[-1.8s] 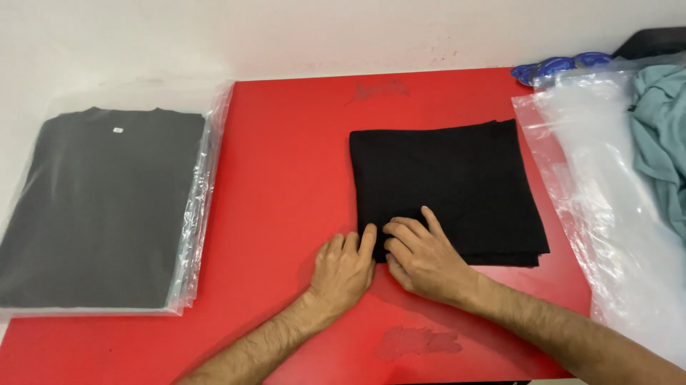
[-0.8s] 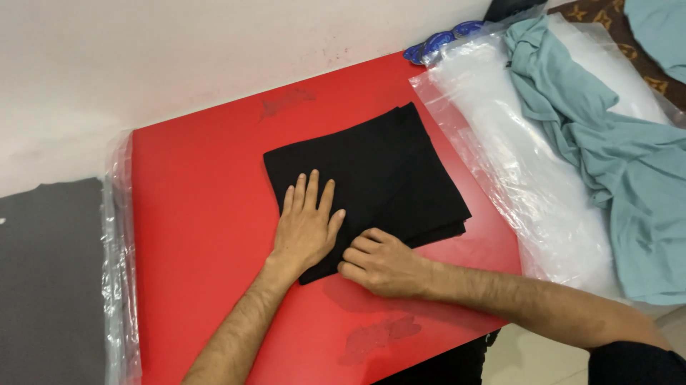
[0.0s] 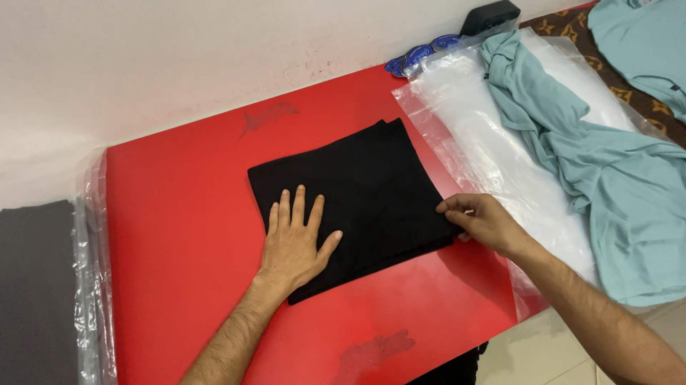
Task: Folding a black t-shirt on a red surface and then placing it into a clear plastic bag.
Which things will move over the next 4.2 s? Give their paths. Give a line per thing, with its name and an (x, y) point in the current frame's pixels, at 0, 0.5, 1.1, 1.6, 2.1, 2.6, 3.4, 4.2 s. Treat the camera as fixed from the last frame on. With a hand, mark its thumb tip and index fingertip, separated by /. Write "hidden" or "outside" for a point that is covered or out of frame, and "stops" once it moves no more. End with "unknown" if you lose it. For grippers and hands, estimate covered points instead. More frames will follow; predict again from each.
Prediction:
black t-shirt: (352, 209) (348, 211) (348, 213) (346, 203) (333, 200) stops
left hand: (340, 233)/(319, 199) (344, 223)/(319, 192) (344, 190)/(316, 165) (331, 177)/(304, 155) (321, 175)/(288, 158) (332, 178)/(313, 146) (388, 130)/(382, 111) (374, 141)/(360, 118)
right hand: (449, 214)/(440, 210) (443, 235)/(435, 227) (393, 130)/(404, 119) (381, 122)/(392, 118) (351, 192)/(358, 157) (415, 200)/(415, 191) (387, 216)/(377, 177) (377, 228)/(380, 231)

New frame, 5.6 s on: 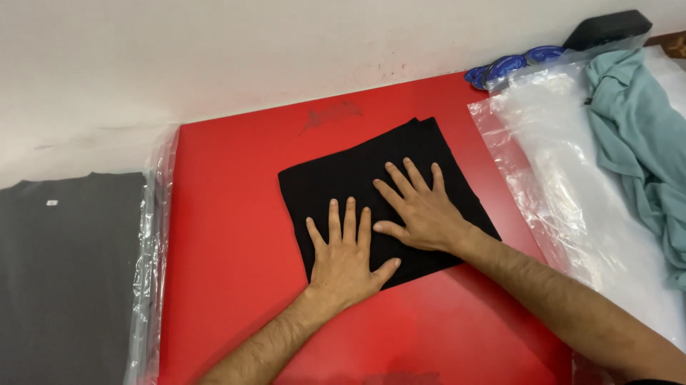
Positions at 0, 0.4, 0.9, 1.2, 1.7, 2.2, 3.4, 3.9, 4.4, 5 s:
black t-shirt: (384, 209) (386, 215) (375, 225) (375, 214) (381, 199) (367, 195) (369, 219) (388, 272) (402, 287) (391, 243)
left hand: (398, 264)/(366, 213) (378, 274)/(363, 214) (352, 170)/(340, 144) (362, 176)/(348, 148) (358, 159)/(348, 133) (345, 207)/(329, 177) (314, 279)/(320, 266) (292, 286)/(291, 276) (274, 181)/(273, 169) (305, 177)/(303, 166)
right hand: (371, 230)/(377, 183) (394, 277)/(384, 207) (364, 185)/(373, 154) (355, 157)/(358, 132) (379, 132)/(395, 107) (414, 190)/(427, 158) (451, 241)/(444, 229) (507, 256)/(501, 234) (495, 157)/(506, 139) (442, 150)/(443, 141)

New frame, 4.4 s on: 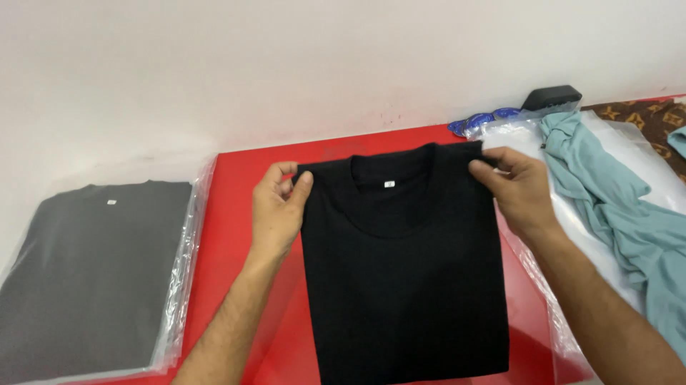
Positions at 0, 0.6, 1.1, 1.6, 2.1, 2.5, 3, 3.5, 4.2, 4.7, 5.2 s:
black t-shirt: (402, 265) (392, 253) (389, 252) (387, 249) (385, 246) (386, 244) (386, 246) (385, 242) (385, 230) (381, 230) (380, 233)
left hand: (307, 177)/(306, 169) (320, 196)/(318, 188) (313, 194)/(316, 189) (309, 193)/(308, 188) (412, 254)/(397, 225) (411, 252)/(400, 227) (410, 254)/(400, 229) (357, 221)/(354, 216) (349, 190)/(330, 173) (376, 249)/(353, 224) (388, 268)/(370, 241)
right hand: (468, 165)/(475, 154) (432, 176)/(433, 171) (424, 172)/(427, 166) (419, 175)/(419, 165) (370, 177)/(369, 167) (370, 173)/(372, 173) (354, 183)/(355, 178) (363, 177)/(372, 164) (372, 191)/(386, 172) (390, 225)/(406, 203) (391, 255)/(404, 227)

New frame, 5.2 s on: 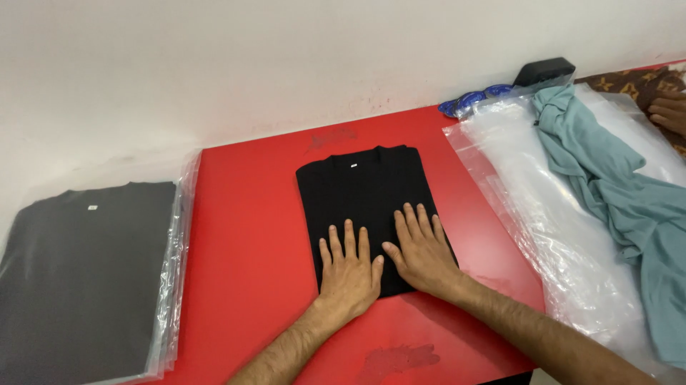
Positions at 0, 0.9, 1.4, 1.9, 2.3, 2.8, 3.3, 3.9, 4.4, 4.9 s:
black t-shirt: (372, 222) (372, 228) (374, 237) (367, 228) (367, 224) (365, 229) (362, 230) (363, 226) (365, 223) (360, 219)
left hand: (381, 258)/(362, 231) (374, 200)/(363, 173) (338, 178)/(324, 168) (355, 175)/(348, 160) (340, 166)/(321, 155) (360, 237)/(337, 213) (361, 264)/(340, 233) (294, 180)/(295, 170) (289, 172)/(296, 161) (285, 172)/(296, 169)
right hand: (384, 244)/(396, 215) (363, 301)/(368, 265) (352, 219)/(343, 210) (363, 191)/(380, 168) (349, 167)/(366, 150) (372, 236)/(382, 206) (383, 262)/(384, 225) (288, 265)/(315, 249) (301, 262)/(316, 252) (304, 310)/(304, 271)

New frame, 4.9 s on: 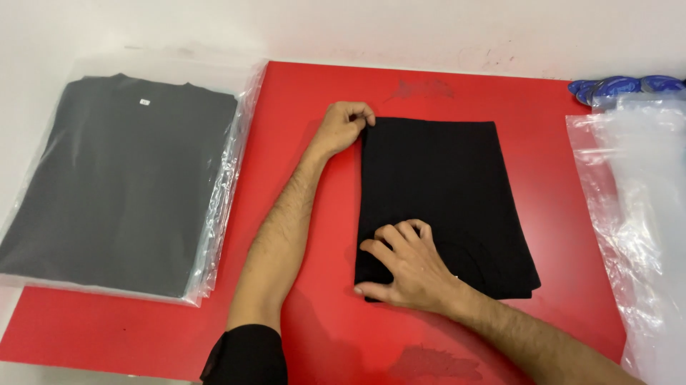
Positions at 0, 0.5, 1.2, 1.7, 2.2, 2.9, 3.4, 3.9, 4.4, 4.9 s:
black t-shirt: (439, 206) (443, 204) (439, 205) (439, 208) (437, 212) (437, 214) (446, 239) (457, 246) stops
clear plastic bag: hidden hidden hidden hidden hidden hidden hidden hidden (652, 298) outside
left hand: (362, 121)/(376, 122) (360, 120)/(374, 122) (369, 125)/(371, 129) (364, 120)/(370, 114) (400, 127)/(398, 115) (454, 172)/(435, 138) (469, 217)/(451, 176) (609, 326)/(617, 305) outside (675, 383)/outside
right hand: (355, 290)/(363, 248) (372, 277)/(372, 275) (361, 301)/(362, 279) (364, 300)/(359, 283) (425, 161)/(430, 140) (452, 208)/(464, 172) (617, 192)/(656, 165) (684, 202)/outside (655, 232)/(676, 206) (639, 261)/(670, 221)

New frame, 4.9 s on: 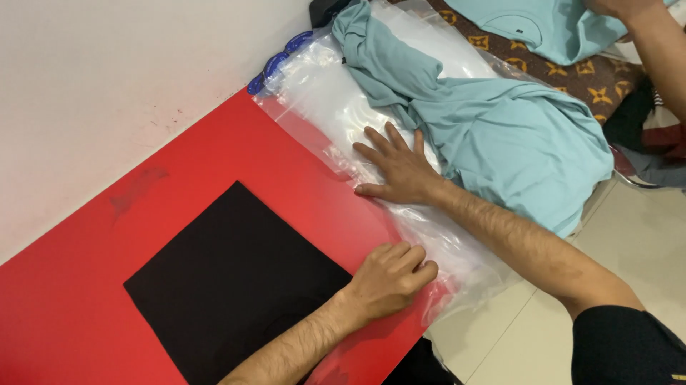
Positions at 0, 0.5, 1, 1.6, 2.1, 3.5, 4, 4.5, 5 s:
black t-shirt: (238, 289) (238, 289) (238, 289) (238, 289) (238, 289) (238, 289) (240, 296) (275, 285) (288, 282)
clear plastic bag: (402, 209) (400, 249) (322, 296) (216, 311) (200, 331) (131, 220) (138, 233) (76, 271) (82, 275)
left hand: (420, 259)/(416, 273) (349, 281)/(356, 290) (232, 298)/(244, 294) (4, 307)/(41, 277) outside/(53, 337) (107, 243)/(90, 224) (119, 247)/(110, 229) (117, 278)/(109, 273) (218, 339)/(239, 324)
right hand: (356, 189)/(355, 143) (361, 188)/(358, 144) (364, 184)/(361, 146) (361, 176)/(358, 148) (187, 254)/(121, 213) (156, 163)/(144, 101) (211, 362)/(181, 323) (260, 258)/(242, 227) (279, 241)/(275, 188)

